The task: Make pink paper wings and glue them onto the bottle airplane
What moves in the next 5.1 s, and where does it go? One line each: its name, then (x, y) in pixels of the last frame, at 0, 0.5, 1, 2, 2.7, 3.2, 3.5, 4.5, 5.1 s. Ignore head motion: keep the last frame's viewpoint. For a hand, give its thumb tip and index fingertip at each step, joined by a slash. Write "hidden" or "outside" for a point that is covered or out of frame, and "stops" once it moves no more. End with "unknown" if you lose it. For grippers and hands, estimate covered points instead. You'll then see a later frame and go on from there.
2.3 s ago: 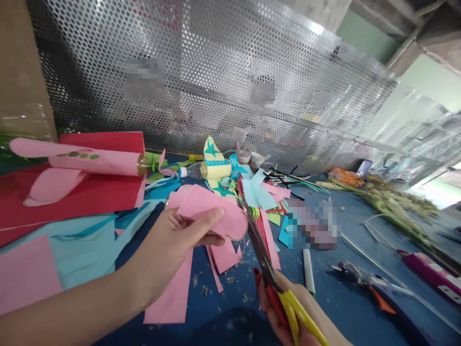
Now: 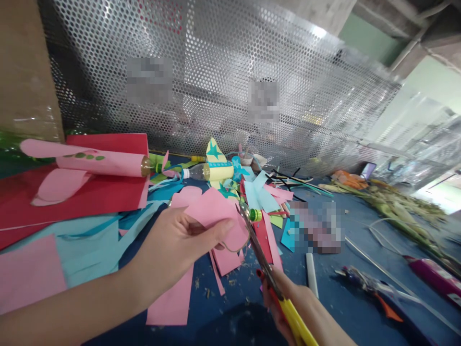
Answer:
scissors with yellow and red handles: (272, 282) (274, 278) (279, 257) (285, 229) (269, 250) stops
rounded pink paper wing: (222, 217) (223, 216) (226, 228) (236, 257) (254, 334) (267, 253) (267, 256) (254, 293) (240, 259)
small pink paper rectangle: (228, 261) (228, 261) (228, 261) (228, 261) (228, 261) (228, 261) (236, 257) (233, 253) (233, 239)
blue hot glue gun: (380, 292) (380, 292) (380, 292) (380, 292) (380, 292) (380, 292) (380, 292) (380, 292) (391, 293)
left hand: (229, 225)/(215, 257) (233, 222)/(229, 245) (238, 233)/(239, 239) (245, 260)/(237, 247) (238, 323)/(250, 325) (231, 247)/(234, 242) (226, 279)/(235, 267) (233, 280)/(223, 280) (230, 274)/(229, 280)
right hand: (255, 330)/(260, 305) outside/(262, 310) unknown

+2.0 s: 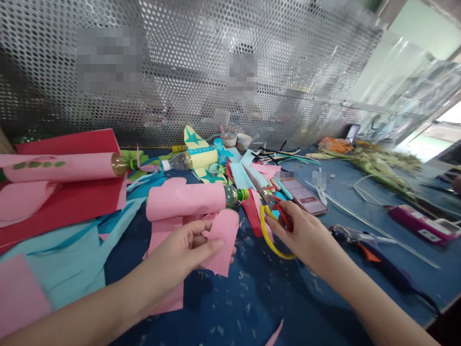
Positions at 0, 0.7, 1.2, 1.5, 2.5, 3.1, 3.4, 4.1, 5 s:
scissors with yellow and red handles: (270, 205) (256, 228) stops
rounded pink paper wing: (222, 240) (244, 307) (251, 231) (251, 234) (241, 271) (228, 242) (224, 240) (223, 233) (222, 229)
small pink paper rectangle: (206, 249) (206, 249) (206, 249) (219, 242) (217, 238) (214, 224) (213, 225) (210, 231) hidden
blue hot glue gun: (364, 245) (364, 245) (364, 245) (364, 245) (364, 245) (369, 242) (383, 241) (291, 216) (284, 266)
left hand: (229, 242)/(224, 231) (228, 301)/(240, 299) (214, 233)/(219, 227) (215, 262)/(223, 249) (222, 263)/(214, 264) (217, 258)/(219, 263) (215, 252)/(220, 252) (217, 241)/(216, 252) (219, 245)/(215, 258)
right hand: (269, 217)/(274, 210) (265, 223)/(265, 229) (254, 236)/(253, 236) (251, 231)/(257, 242) (237, 258)/(229, 268) (349, 239)/(371, 247) (372, 245)/(383, 260) (266, 241)/(263, 217) (267, 284)/(261, 273)

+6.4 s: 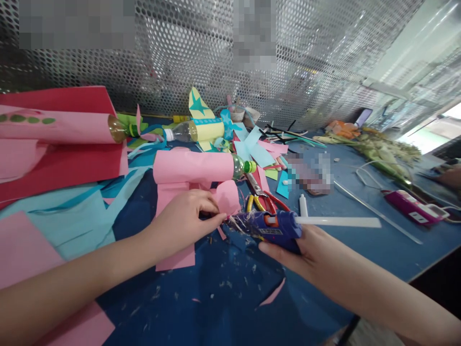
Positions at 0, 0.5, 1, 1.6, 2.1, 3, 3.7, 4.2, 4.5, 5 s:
rounded pink paper wing: (228, 198) (227, 198) (227, 197) (226, 197) (227, 198) (231, 205) (244, 218) (243, 222) (243, 227) (243, 227)
blue hot glue gun: (274, 227) (274, 225) (279, 220) (287, 213) (356, 212) (359, 220) stops
left hand: (225, 214)/(223, 228) (225, 214)/(223, 228) (225, 215)/(222, 229) (223, 213)/(214, 232) (224, 214)/(218, 228) (229, 213)/(222, 225) (213, 224)/(226, 217) (213, 220)/(223, 225) (215, 222)/(225, 229) (215, 225)/(222, 233)
right hand: (261, 244)/(265, 248) (262, 243)/(266, 244) (265, 236)/(266, 234) (273, 226)/(275, 225) (342, 215)/(338, 230) (357, 207)/(377, 219) (249, 214)/(238, 215) (249, 216)/(237, 221) (250, 215)/(236, 224) (250, 219)/(236, 226)

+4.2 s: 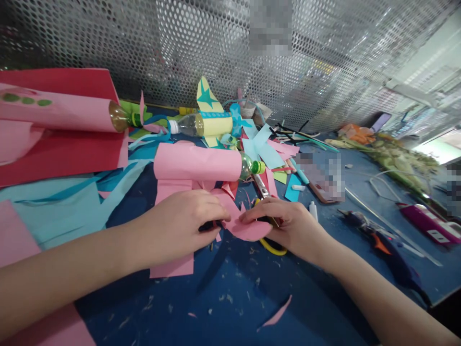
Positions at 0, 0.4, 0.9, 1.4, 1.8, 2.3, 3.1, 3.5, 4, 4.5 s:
rounded pink paper wing: (249, 229) (249, 235) (249, 235) (249, 249) (251, 248) (250, 252) (259, 211) (247, 197) (172, 137) (168, 158)
small pink paper rectangle: (226, 203) (227, 204) (227, 204) (228, 205) (225, 204) (226, 208) (242, 190) (229, 172) hidden hidden
left hand: (216, 224)/(227, 230) (218, 226)/(228, 235) (218, 230)/(225, 239) (221, 231)/(227, 235) (221, 205)/(224, 191) (217, 211)/(236, 189) (234, 189)/(234, 177) (225, 177)/(234, 147) (148, 152)/(160, 125) (149, 161)/(167, 134)
right hand: (256, 223)/(242, 227) (257, 222)/(241, 231) (257, 226)/(242, 233) (264, 208)/(252, 208) (242, 214)/(238, 212) (242, 223)/(245, 218) (265, 212)/(262, 200) (254, 201)/(249, 184) (180, 129)/(178, 110) (177, 154)/(173, 140)

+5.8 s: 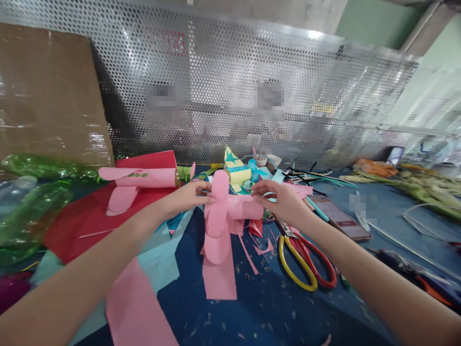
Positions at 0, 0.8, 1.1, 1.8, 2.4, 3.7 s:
rounded pink paper wing: (218, 204) (205, 182) (200, 175) (201, 176) (209, 197) (210, 193)
plain pink bottle airplane with green cap: (239, 207) (237, 206) (240, 202) (251, 200) (258, 205) (258, 204)
left hand: (218, 202)/(220, 196) (206, 180)/(206, 176) (200, 174)/(198, 171) (202, 173)/(200, 172) (215, 195)/(209, 193) (236, 218)/(236, 197)
right hand: (255, 197)/(252, 192) (259, 218)/(253, 196) (262, 215)/(257, 192) (275, 209)/(268, 194) (278, 213)/(272, 195) (254, 220)/(239, 215)

